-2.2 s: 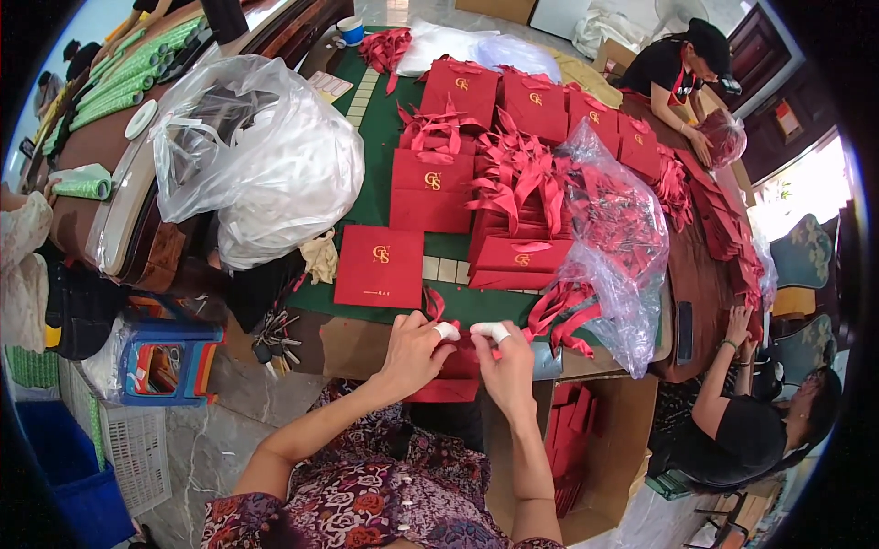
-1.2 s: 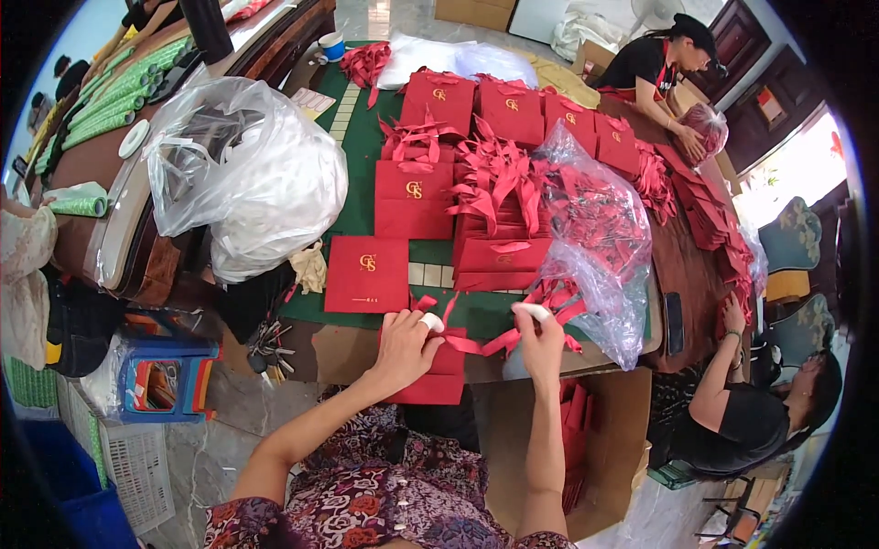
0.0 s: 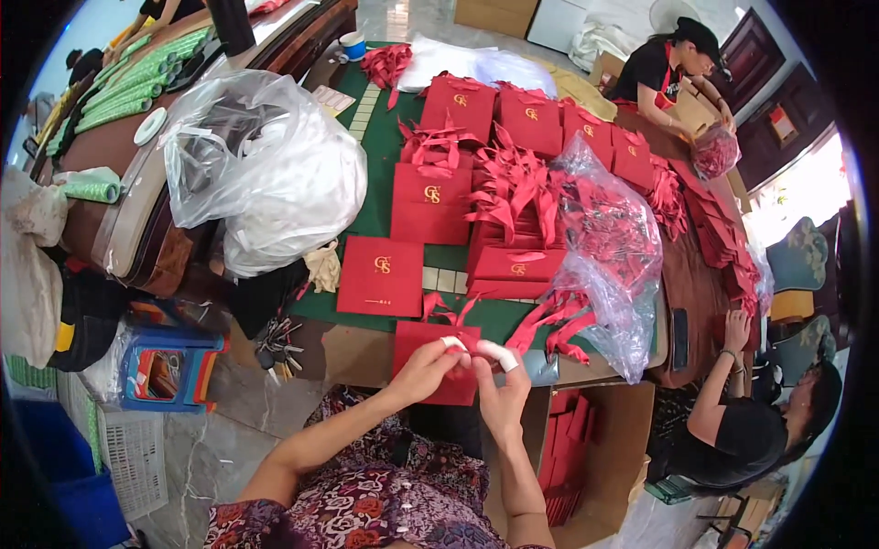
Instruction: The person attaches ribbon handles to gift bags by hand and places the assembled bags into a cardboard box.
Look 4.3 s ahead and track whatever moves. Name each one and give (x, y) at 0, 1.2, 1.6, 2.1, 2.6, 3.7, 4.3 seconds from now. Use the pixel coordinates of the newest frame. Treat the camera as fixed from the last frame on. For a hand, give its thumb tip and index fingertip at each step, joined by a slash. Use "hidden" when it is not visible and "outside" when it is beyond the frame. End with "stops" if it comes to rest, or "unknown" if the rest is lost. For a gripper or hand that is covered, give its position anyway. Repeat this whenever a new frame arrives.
red gift bag with gold logo: (435, 364) (425, 368) (448, 366) (441, 374) stops
red ribbon handle: (463, 355) (476, 348) (478, 344) (444, 368) (447, 375) stops
left hand: (459, 354)/(468, 359) (413, 345)/(414, 335) (417, 345)/(419, 339) (434, 359)/(427, 345) (432, 358)/(427, 346) (445, 321)/(436, 312) (446, 331)/(441, 323)
right hand: (472, 360)/(476, 348) (427, 349)/(436, 344) (426, 351)/(437, 348) (445, 343)/(446, 338) (443, 334)/(444, 332) (467, 326)/(468, 318) (461, 327)/(460, 318)

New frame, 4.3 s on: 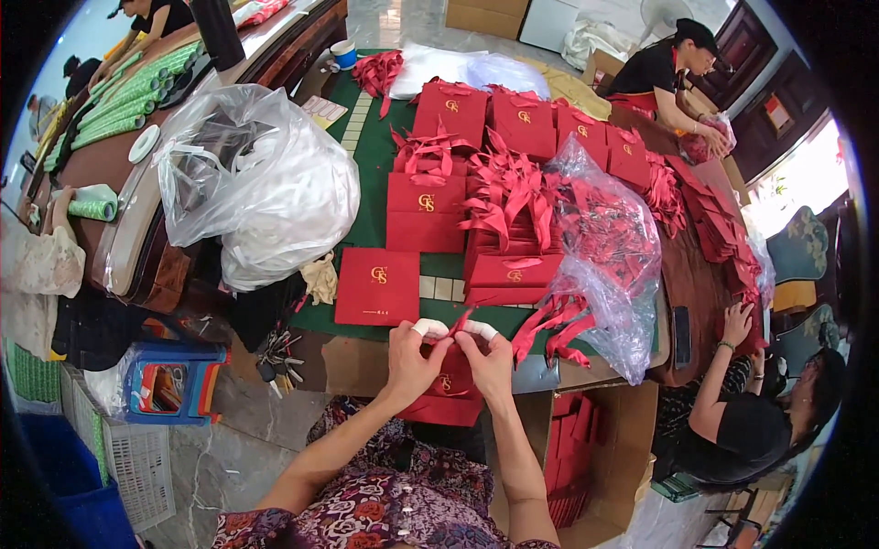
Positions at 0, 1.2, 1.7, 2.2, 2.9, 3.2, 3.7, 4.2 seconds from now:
red gift bag with gold logo: (445, 387) (453, 374) (429, 396) (424, 207) (432, 215) stops
red gift bag with gold logo: (378, 287) (378, 287) (378, 287) (378, 287) (384, 289) (388, 328) (403, 339) (414, 362)
red ribbon handle: (450, 384) (462, 385) (469, 310) (432, 145) hidden hidden hidden hidden
red ribbon handle: hidden hidden hidden hidden hidden hidden (529, 334) (507, 342)
left hand: (446, 339)/(440, 331) (440, 376)/(425, 345) (416, 384)/(418, 357) (401, 193)/(395, 184) (415, 203)/(387, 188) (405, 202)/(377, 186) (415, 302)/(404, 269) (430, 351)/(418, 318)
right hand: (460, 334)/(460, 326) (491, 327)/(492, 326) (500, 310)/(506, 295) (440, 352)/(438, 333) (422, 329)/(413, 307) (427, 370)/(419, 349) (506, 366)/(507, 355) (457, 362)/(460, 353)

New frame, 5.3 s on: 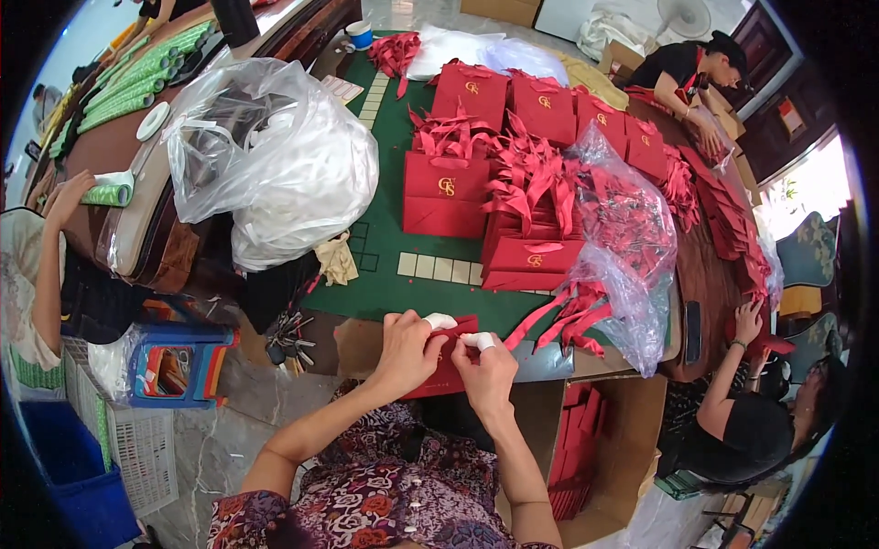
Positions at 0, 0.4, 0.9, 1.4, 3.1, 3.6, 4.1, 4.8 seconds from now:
red ribbon handle: (525, 327) (521, 330) (533, 323) (489, 371) (466, 310) (470, 315) (467, 309) (448, 376)
left hand: (444, 338)/(450, 322) (449, 344)/(458, 328) (459, 346)/(451, 332) (460, 356)/(461, 350) (408, 335)/(403, 319) (409, 330)/(413, 326) (417, 338)/(421, 332) (436, 357)/(438, 347)
right hand: (459, 342)/(468, 338) (459, 342)/(468, 338) (479, 330)/(480, 320) (464, 342)/(462, 340) (438, 347)/(439, 336) (427, 346)/(431, 338) (429, 341)/(438, 335) (449, 337)/(450, 335)

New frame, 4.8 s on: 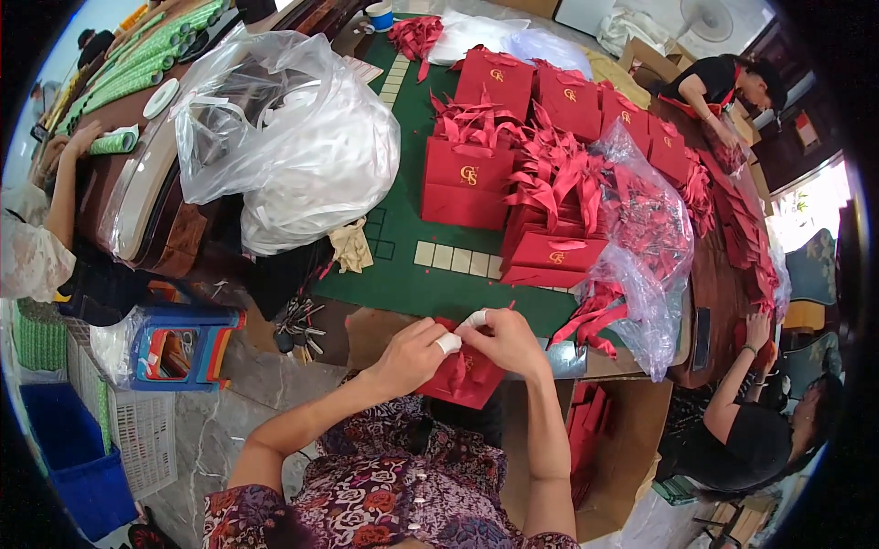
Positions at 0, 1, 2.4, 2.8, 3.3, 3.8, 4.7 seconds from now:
red gift bag with gold logo: (463, 368) (451, 374) (468, 380) (438, 337) (439, 335) (435, 346) (451, 351)
red ribbon handle: (460, 371) (456, 369) (524, 310) (457, 276) (408, 266) (415, 272) (429, 277)
red ribbon handle: hidden hidden hidden hidden hidden (580, 316) (529, 311)
left hand: (448, 350)/(452, 341) (461, 304)/(445, 296) (442, 391)/(448, 340) (425, 345)/(419, 310) (449, 364)/(453, 328) (446, 350)/(455, 323) (455, 336)/(457, 313)
right hand: (463, 330)/(464, 329) (488, 306)/(497, 307) (542, 289)/(540, 284) (456, 372)/(486, 326) (437, 373)/(439, 354) (551, 345)/(550, 334) (477, 335)/(481, 326)

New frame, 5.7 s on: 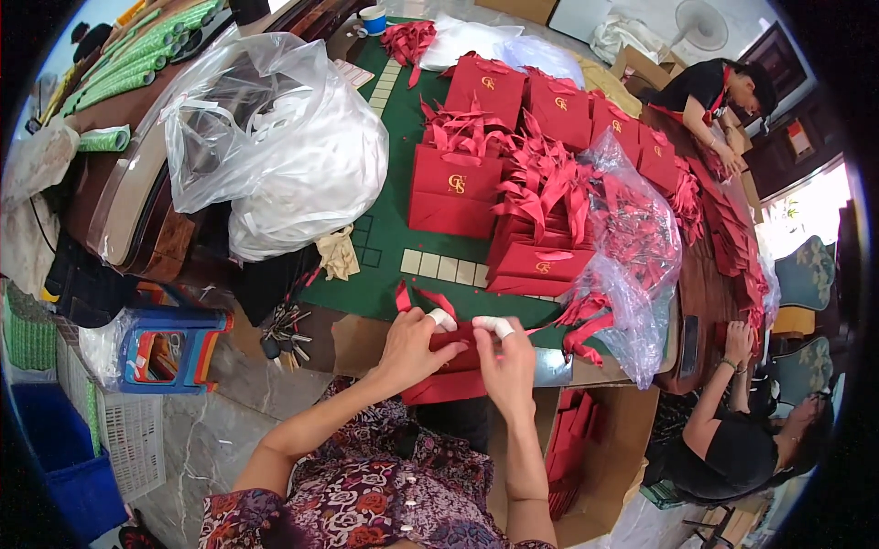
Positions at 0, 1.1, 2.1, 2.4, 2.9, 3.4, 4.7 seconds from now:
red gift bag with gold logo: (445, 365) (433, 361) (419, 341) (419, 341) (419, 341) (416, 341) (442, 356)
red ribbon handle: (416, 292) (427, 283) (414, 264) (414, 264) (414, 264) (416, 263) (431, 280)
red ribbon handle: (533, 331) (482, 345) (461, 326) (458, 325) (462, 321) (468, 325) (485, 338)
left hand: (455, 345)/(450, 328) (451, 342)/(445, 330) (447, 342)/(453, 323) (427, 339)/(442, 322) (422, 343)/(425, 326) (397, 310)/(398, 290) (422, 327)/(422, 321)
right hand: (477, 332)/(478, 325) (501, 311)/(500, 305) (461, 350)/(468, 341) (455, 356)/(461, 348) (428, 361)/(437, 343) (421, 327)/(426, 318) (431, 338)/(438, 334)

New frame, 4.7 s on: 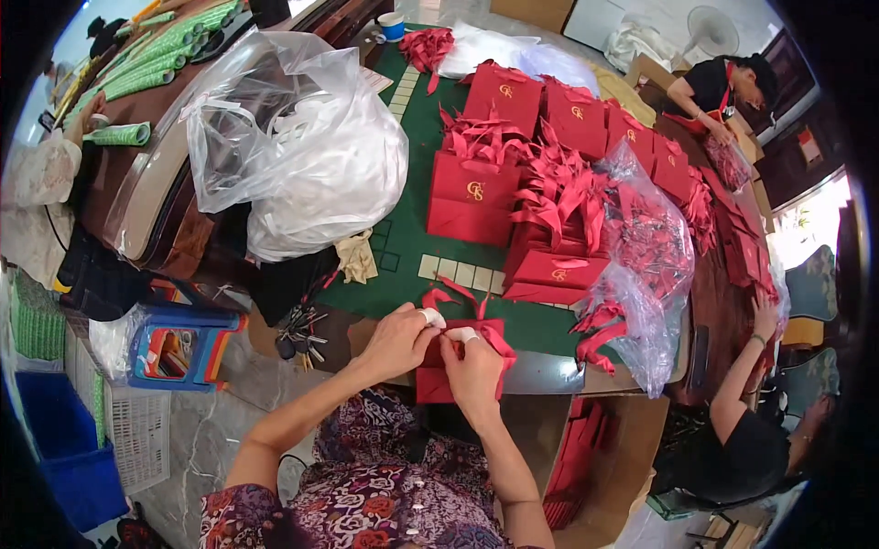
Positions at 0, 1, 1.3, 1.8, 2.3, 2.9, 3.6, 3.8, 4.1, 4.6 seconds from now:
red gift bag with gold logo: (456, 361) (453, 379) (451, 389) (447, 399) (452, 388) (458, 388) (472, 374) (468, 396) (450, 395) (461, 198)
red ribbon handle: (446, 285) (454, 304) (461, 308) (462, 311) (462, 306) (468, 302) (486, 311) (490, 333) (483, 324) hidden
red ribbon handle: (499, 344) (475, 374) (468, 389) (470, 394) (464, 394) (475, 396) (489, 384) (522, 337) (506, 324) hidden
left hand: (437, 332)/(437, 326) (451, 349)/(450, 339) (455, 339)/(447, 326) (462, 351)/(452, 341) (467, 343)/(460, 337) (477, 348)/(475, 346) (463, 382)/(457, 336) (452, 404)/(455, 357) (435, 390)/(435, 351) (437, 205)/(423, 175)
right hand: (445, 343)/(452, 340) (473, 319)/(472, 321) (520, 315)/(521, 316) (488, 356)/(493, 352) (479, 346)/(482, 341) (484, 348)/(481, 341) (515, 330)/(509, 330) (541, 316)/(534, 316) (530, 317)/(527, 309) (507, 358)/(507, 348)

